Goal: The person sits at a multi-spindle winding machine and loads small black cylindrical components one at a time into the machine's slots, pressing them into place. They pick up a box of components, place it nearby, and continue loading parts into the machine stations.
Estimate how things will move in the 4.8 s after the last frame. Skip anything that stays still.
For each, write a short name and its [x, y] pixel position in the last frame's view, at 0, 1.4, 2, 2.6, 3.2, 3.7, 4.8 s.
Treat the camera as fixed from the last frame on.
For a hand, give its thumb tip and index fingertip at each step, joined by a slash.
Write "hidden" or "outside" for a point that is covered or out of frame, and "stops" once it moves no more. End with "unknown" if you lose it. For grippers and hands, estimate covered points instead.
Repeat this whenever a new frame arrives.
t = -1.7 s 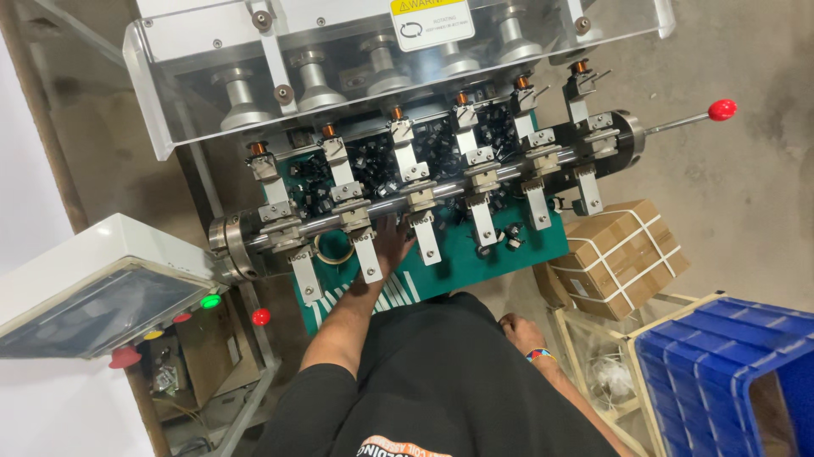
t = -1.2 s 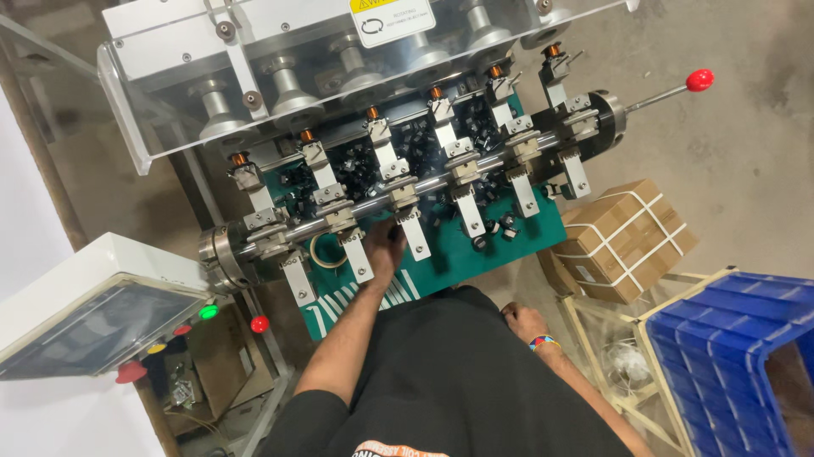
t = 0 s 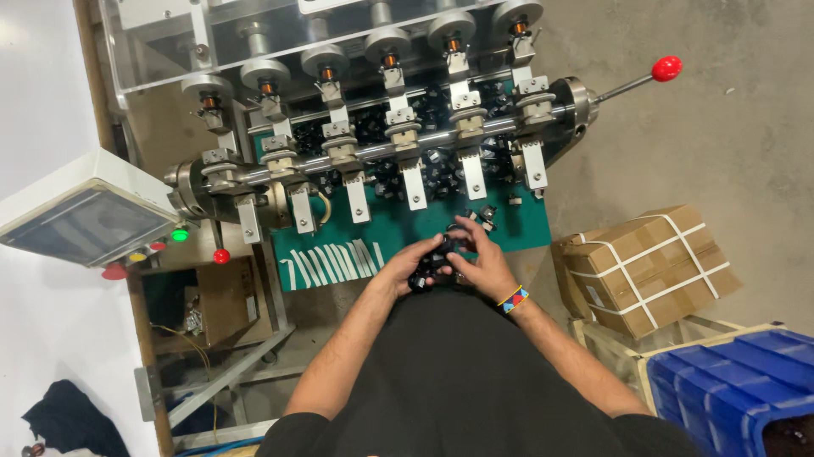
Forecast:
black plastic bobbin: hidden [470, 246] [477, 207] stops
black plastic bobbin: hidden hidden hidden [434, 246] [402, 246] [421, 218] [425, 216]
left hand: [438, 235]/[452, 245] [463, 262]/[459, 238] [437, 251]/[436, 241] [435, 250]/[432, 225] [411, 257]/[404, 227] [393, 259]/[387, 254] [364, 270]/[365, 258]
right hand: [452, 256]/[455, 224] [472, 233]/[456, 234] [475, 205]/[471, 203] [441, 239]/[434, 238] [412, 242]/[411, 238] [440, 211]/[429, 218] [404, 222]/[396, 224]

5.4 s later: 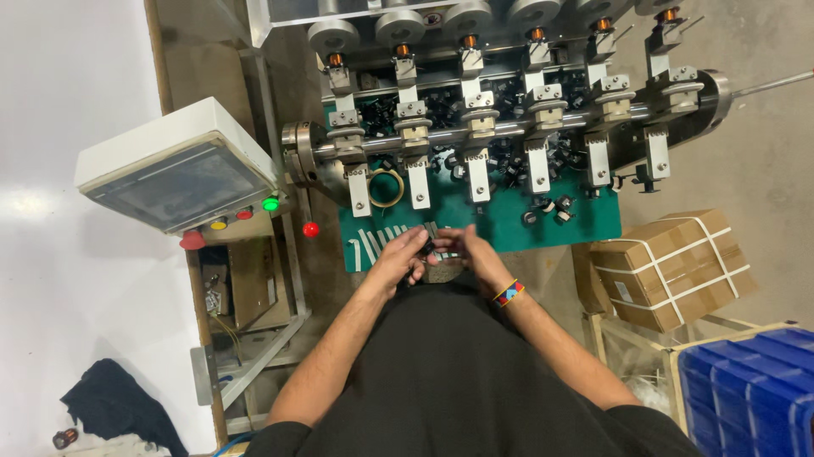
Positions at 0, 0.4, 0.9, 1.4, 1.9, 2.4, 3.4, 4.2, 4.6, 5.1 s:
handful of black coils with white tape: [547, 209] [547, 209] [547, 209] [547, 209] [547, 209] [547, 209] [548, 213] [529, 213] [533, 205] [536, 199]
black plastic bobbin: [429, 248] [420, 235] [423, 221] stops
black plastic bobbin: hidden hidden hidden [379, 255] [374, 252] [364, 238] [366, 221] stops
left hand: [422, 233]/[428, 230] [400, 230]/[409, 227] [400, 236]/[402, 233] [395, 251]/[391, 236] [395, 257]/[384, 239] [378, 252]/[353, 231] [363, 313]/[347, 323] [408, 316]/[401, 323] [420, 339]/[416, 341] [421, 328]/[415, 331]
right hand: [464, 228]/[442, 232] [429, 231]/[426, 227] [432, 224]/[425, 222] [434, 218]/[426, 218] [430, 217]/[420, 220] [380, 232]/[376, 229] [538, 205]/[551, 195] [504, 221]/[523, 190] [520, 216]/[530, 201] [523, 209]/[534, 192]

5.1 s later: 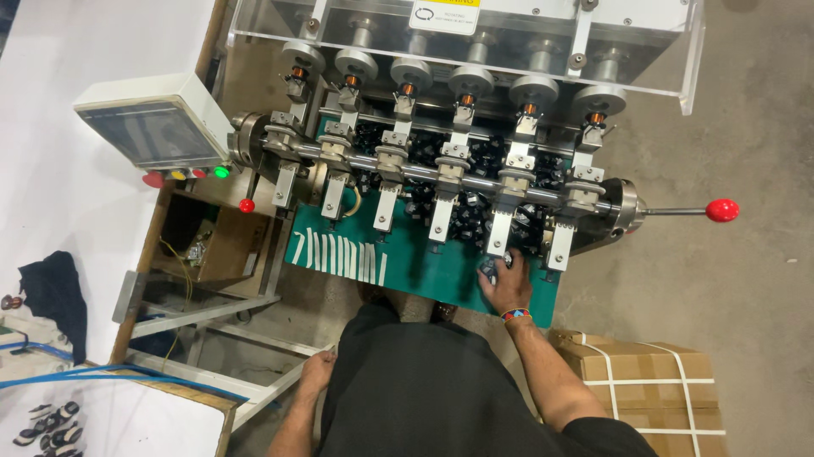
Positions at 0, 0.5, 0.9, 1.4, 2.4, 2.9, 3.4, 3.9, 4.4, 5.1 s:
handful of black coils with white tape: [493, 265] [493, 264] [498, 264] [483, 288] [214, 418] [161, 420] hidden hidden hidden hidden
left hand: [345, 346]/[341, 348] [347, 356]/[347, 355] [343, 365]/[345, 367] [342, 369]/[339, 374] [276, 426]/[277, 426] [309, 409]/[311, 408] [372, 389]/[354, 381] [454, 441]/[423, 416] outside outside
right hand: [477, 270]/[493, 258] [477, 271]/[488, 256] [480, 257]/[492, 248] [489, 265]/[465, 266] [215, 438]/[192, 431] [350, 336]/[359, 321] outside outside outside outside

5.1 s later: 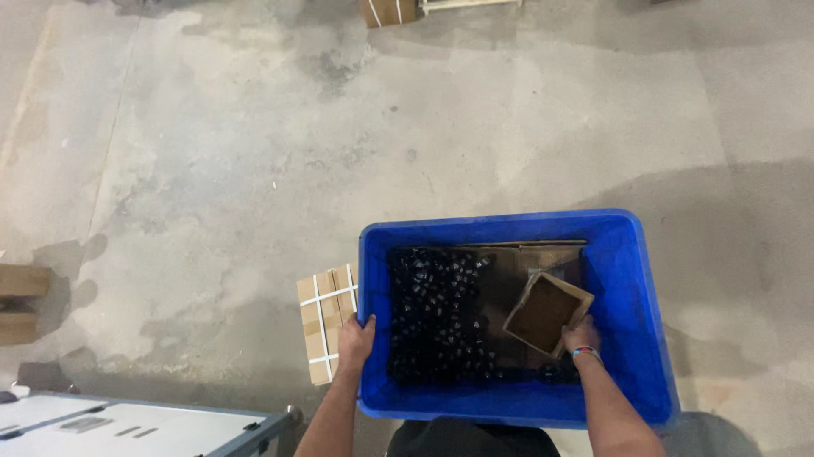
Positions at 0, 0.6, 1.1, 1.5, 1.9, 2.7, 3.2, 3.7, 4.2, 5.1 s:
small open cardboard box: [548, 314] [553, 302] [502, 282] [466, 279] [461, 282] [464, 278] [435, 285] [433, 297] [443, 297] [441, 327]
large blue plastic bin: [511, 317] [511, 328] [518, 334] [540, 335] [539, 333] [535, 334] [531, 336] [528, 331] [523, 322] [511, 317]
batch of black plastic bobbins: [436, 317] [436, 317] [436, 317] [436, 317] [436, 317] [436, 317] hidden hidden hidden [410, 350]
left hand: [376, 309]/[363, 312] [374, 308]/[363, 313] [373, 313]/[364, 319] [372, 321]/[366, 327] [373, 325]/[367, 328] [377, 327]/[370, 329] [375, 327]/[368, 331] [372, 326]/[365, 330] stops
right hand: [556, 316]/[577, 308] [546, 284]/[585, 272] [499, 258]/[504, 267] [470, 252]/[491, 257] [476, 258]/[505, 278] [455, 259]/[469, 266] [410, 268]/[437, 263] [417, 280]/[433, 276] [425, 272]/[430, 285] [432, 303]/[421, 322]

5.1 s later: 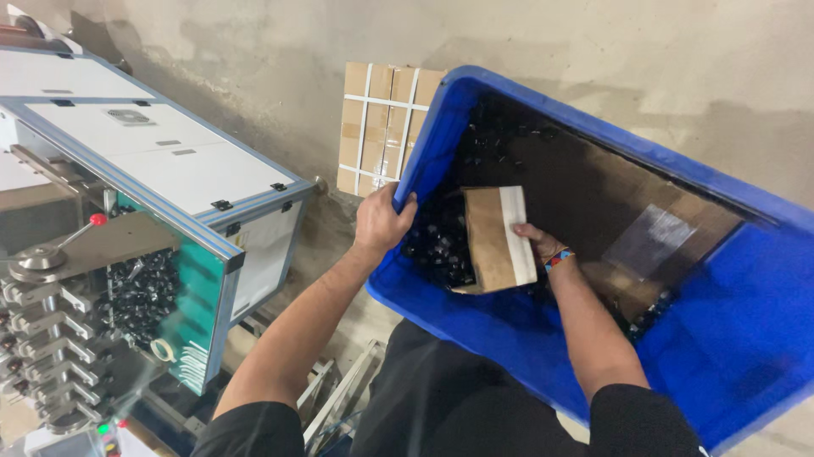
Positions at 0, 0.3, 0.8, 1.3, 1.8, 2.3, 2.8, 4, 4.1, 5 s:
small open cardboard box: [496, 240] [500, 265] [527, 297] [388, 324] [219, 322] [196, 317] [174, 330] [146, 339] [148, 339] [141, 346]
large blue plastic bin: [588, 260] [604, 270] [592, 282] [377, 270] stops
batch of black plastic bobbins: [448, 241] [474, 255] [537, 250] [428, 238] [264, 254] [244, 260] [225, 268] [197, 272] stops
left hand: [413, 197]/[404, 195] [418, 189]/[406, 187] [380, 200]/[385, 194] [324, 391]/[325, 392] [285, 405]/[291, 400] [257, 400]/[264, 397] [215, 387]/[221, 381] [181, 357]/[184, 344] [184, 359]/[189, 346] [197, 367]/[200, 351]
right hand: [502, 213]/[475, 213] [526, 230]/[491, 224] [610, 279]/[569, 249] [452, 339]/[433, 288] [242, 300]/[240, 276] [214, 295]/[219, 283] [189, 319]/[204, 298] [156, 334]/[183, 309] [160, 334]/[188, 308] [151, 337]/[174, 315]

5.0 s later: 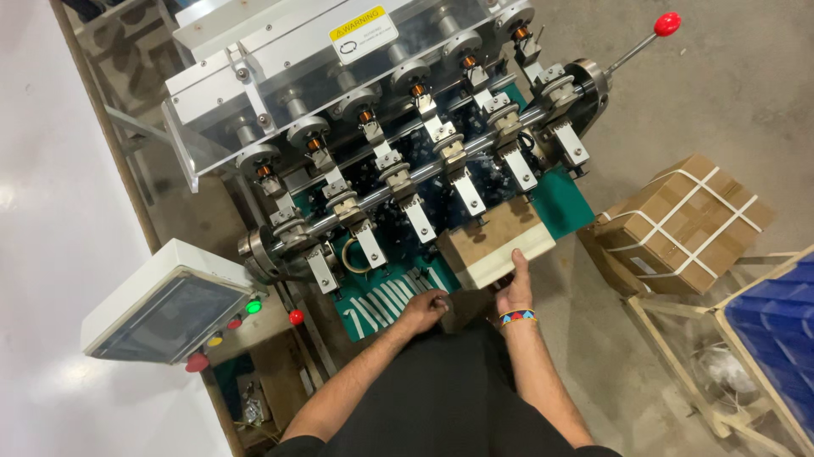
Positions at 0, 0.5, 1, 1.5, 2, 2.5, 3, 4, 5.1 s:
small open cardboard box: [497, 242] [534, 242] [541, 231] [575, 245] [801, 363] outside hidden hidden hidden
left hand: [452, 305]/[453, 289] [435, 261]/[452, 239] [443, 264]/[452, 234] [443, 262]/[444, 244] [438, 281]/[438, 266] [475, 261]/[452, 243] [494, 256]/[431, 237] [444, 232]/[421, 209] [391, 222]/[367, 203]
right hand: [516, 241]/[505, 235] [551, 249]/[549, 242] [554, 232]/[554, 222] [599, 254]/[585, 239] outside [790, 266]/[779, 266] [509, 249]/[520, 180] [450, 226]/[458, 190] [393, 196]/[386, 155]

